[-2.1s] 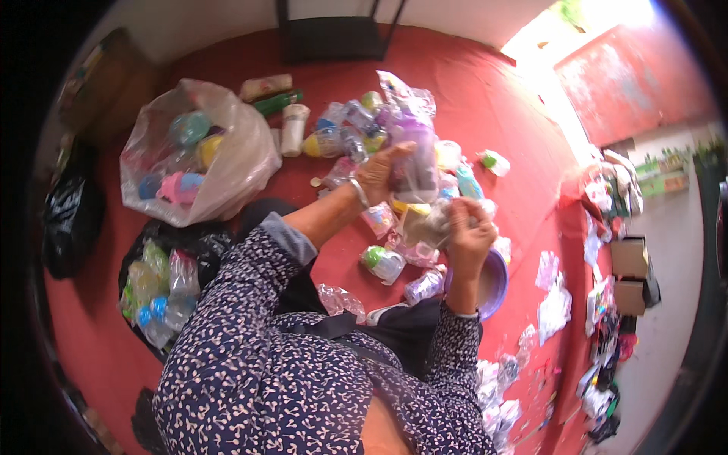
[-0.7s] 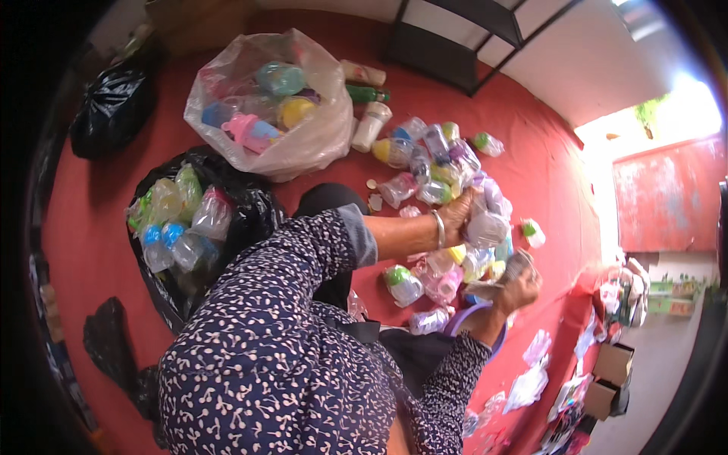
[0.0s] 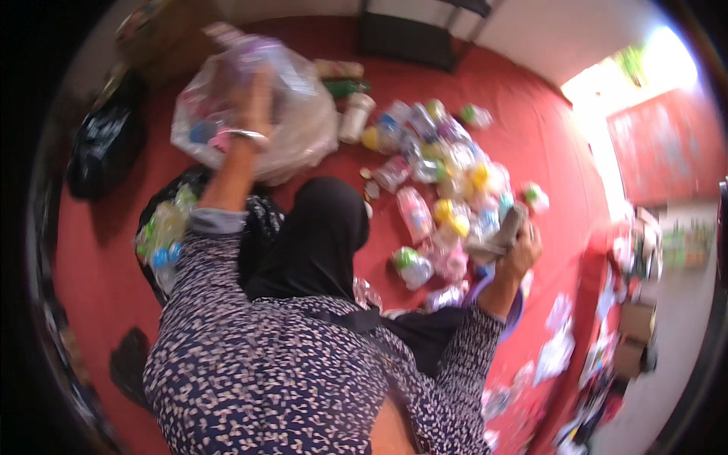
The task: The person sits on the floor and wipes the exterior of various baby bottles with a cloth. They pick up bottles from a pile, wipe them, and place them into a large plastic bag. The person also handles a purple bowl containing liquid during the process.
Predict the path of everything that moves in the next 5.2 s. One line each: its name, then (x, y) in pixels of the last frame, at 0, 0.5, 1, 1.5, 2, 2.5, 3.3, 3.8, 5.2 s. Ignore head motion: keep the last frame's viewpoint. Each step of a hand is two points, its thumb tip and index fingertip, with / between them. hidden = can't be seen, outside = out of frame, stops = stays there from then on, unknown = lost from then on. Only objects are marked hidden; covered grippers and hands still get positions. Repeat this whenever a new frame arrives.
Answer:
purple bottle in clear wrapper: (253, 66) (242, 92) (235, 113) stops
grey wiping cloth: (498, 239) (530, 254) (527, 283) (462, 285) (444, 285) (401, 264) (469, 253) (498, 251) (487, 186)
pink bottle with grey cap: (455, 262) (455, 262) (455, 262) (455, 262) (455, 262) (441, 243) (495, 191) (490, 214) (486, 158)
left hand: (269, 65)/(267, 72) (313, 68)/(310, 55) (469, 178)/(470, 161) (467, 167)/(472, 161) (466, 182)/(472, 178) (469, 175)/(474, 174) (494, 194)/(501, 182) (483, 200)/(490, 205) (484, 150)/(494, 164)
right hand: (527, 223)/(521, 219) (560, 250)/(554, 243) (552, 266)/(555, 266) (475, 257)/(474, 270) (442, 253)/(444, 261) (417, 248)/(417, 247) (479, 230)/(477, 205) (525, 228)/(510, 221) (504, 219)/(499, 204)

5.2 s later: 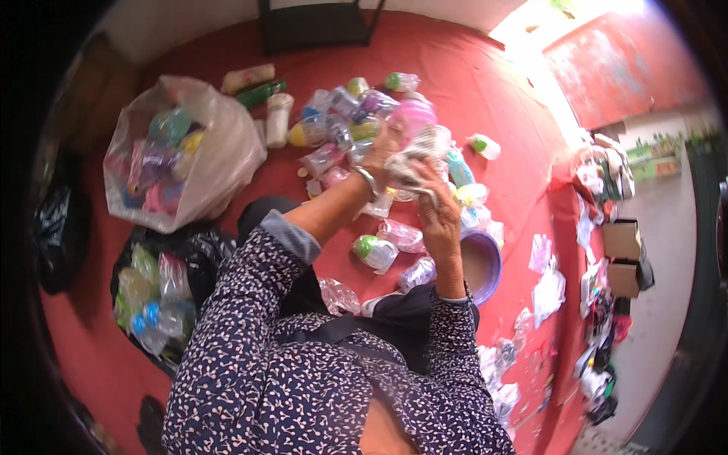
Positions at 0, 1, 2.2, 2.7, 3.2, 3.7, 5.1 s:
grey wiping cloth: (417, 157) (461, 177) (476, 177) (510, 176) (477, 197) (452, 184) (475, 189)
pink bottle with grey cap: (409, 127) (431, 218) (440, 190) (434, 185) (413, 163) (394, 145) (419, 174)
left hand: (407, 119)/(423, 130) (433, 237)/(447, 206) (446, 193)/(438, 157) (431, 160)/(435, 157) (399, 132)/(429, 152) (372, 119)/(396, 122) (411, 146)/(430, 166)
right hand: (443, 187)/(436, 172) (458, 192)/(460, 182) (461, 177)/(461, 183) (494, 184)/(493, 171) (509, 192)/(496, 176) (472, 185)/(466, 174) (500, 189)/(489, 178)

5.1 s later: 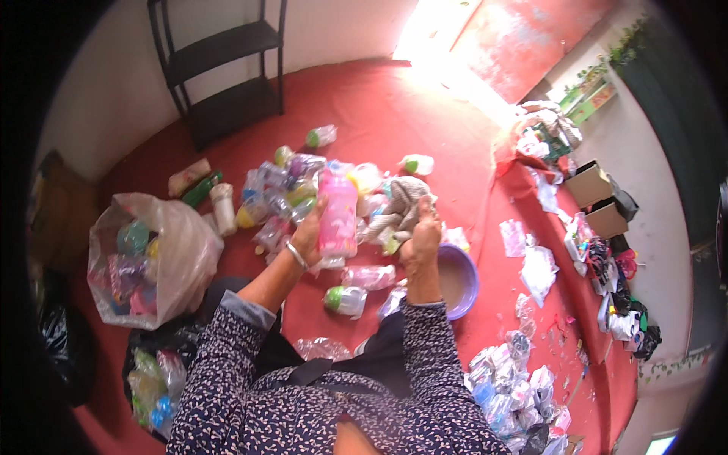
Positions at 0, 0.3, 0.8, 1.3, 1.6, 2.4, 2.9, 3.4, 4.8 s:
grey wiping cloth: (397, 208) (320, 207) (400, 216) (380, 191) (398, 210) (388, 199) (426, 209) (385, 192) (390, 196)
pink bottle with grey cap: (337, 216) (331, 227) (332, 206) (351, 228) (351, 218) (361, 222) (355, 216) (360, 223) (352, 210)
left hand: (324, 195)/(351, 204) (315, 194)/(341, 194) (309, 183)/(346, 188) (341, 207)/(356, 203) (360, 223)/(345, 186) (359, 245)/(353, 202) (363, 241)/(354, 210) (365, 244)/(349, 208) (362, 231)/(339, 197)
right hand: (420, 198)/(407, 193) (333, 233)/(331, 217) (431, 200)/(407, 192) (379, 212)/(380, 198) (408, 201)/(403, 194) (380, 211)/(382, 194) (455, 197)/(442, 187) (388, 200)/(380, 200) (392, 204)/(393, 196)

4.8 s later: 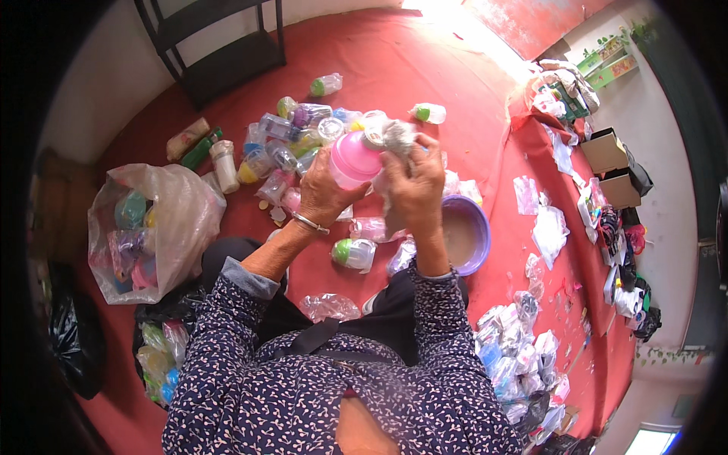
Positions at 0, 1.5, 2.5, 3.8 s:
grey wiping cloth: (398, 142) (376, 154) (396, 181) (387, 225)
pink bottle with grey cap: (356, 158) (353, 174) (328, 159) (335, 170)
left hand: (368, 181)/(341, 144) (353, 175)/(346, 147) (305, 150)/(348, 152) (300, 144)/(340, 136)
right hand: (400, 151)/(402, 142) (366, 167)/(369, 158) (415, 150)/(405, 143) (381, 185)/(364, 170)

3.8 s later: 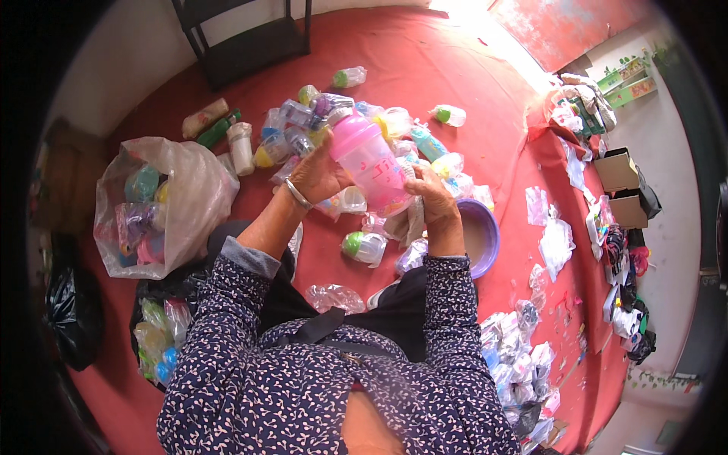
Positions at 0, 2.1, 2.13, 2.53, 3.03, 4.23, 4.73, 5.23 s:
grey wiping cloth: (406, 222) (438, 174) (441, 177) (404, 226) hidden (420, 198) (413, 201) (371, 194)
pink bottle with grey cap: (369, 162) (126, 181) stops
wrapped clear bottle with yellow lid: (353, 198) (353, 198) (353, 198) (353, 198) (353, 198) (401, 145) (383, 159) (357, 145)
left hand: (329, 132)/(367, 129) (344, 158)/(337, 164) (346, 160)/(340, 168) (353, 136)/(356, 132) (302, 122)/(305, 116) (364, 135)/(348, 119) (384, 184)/(390, 144) (382, 176)/(365, 139)
right hand: (405, 182)/(387, 165) (454, 154)/(452, 156) (453, 159)/(452, 159) (384, 231)/(391, 224) (366, 205)/(375, 204) (423, 166)/(415, 140) (404, 187)/(397, 150) (380, 165)/(379, 164)

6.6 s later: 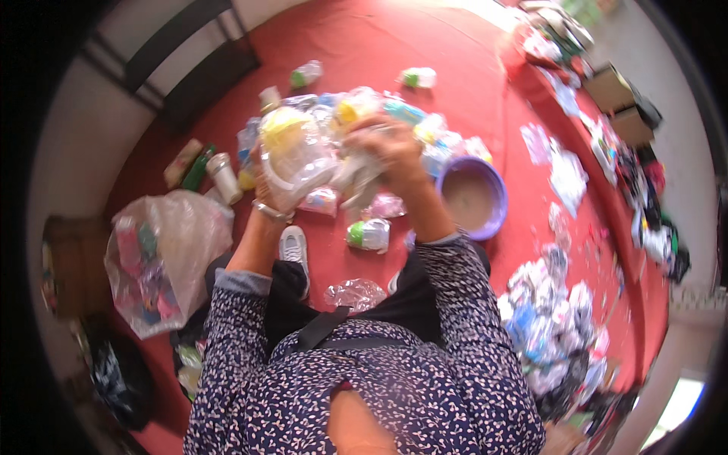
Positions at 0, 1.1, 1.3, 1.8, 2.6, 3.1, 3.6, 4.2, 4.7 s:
grey wiping cloth: (359, 173) (369, 142) (364, 172) (351, 176) (298, 182) (218, 189) (172, 170) (215, 234) (204, 193)
wrapped clear bottle with yellow lid: (293, 150) (278, 141) (297, 153) (246, 170) (128, 268) stops
large translucent plastic bag: (166, 259) (166, 259) (166, 259) (166, 259) (165, 257) (172, 240) (159, 255) (161, 257) (157, 266)
left hand: (254, 141)/(303, 125) (242, 138)/(283, 111) (260, 137)/(314, 120) (262, 168)/(263, 134) (139, 311)/(138, 316) (139, 286)/(142, 290) (109, 311)/(110, 311) (160, 300)/(167, 298) (136, 340)/(147, 350)
right hand: (359, 142)/(357, 132) (380, 147)/(372, 139) (345, 139)/(342, 121) (343, 124)/(338, 118) (273, 148)/(280, 162) (187, 182)/(193, 177) (153, 157)/(154, 152) (195, 218)/(199, 217) (178, 181)/(186, 179)

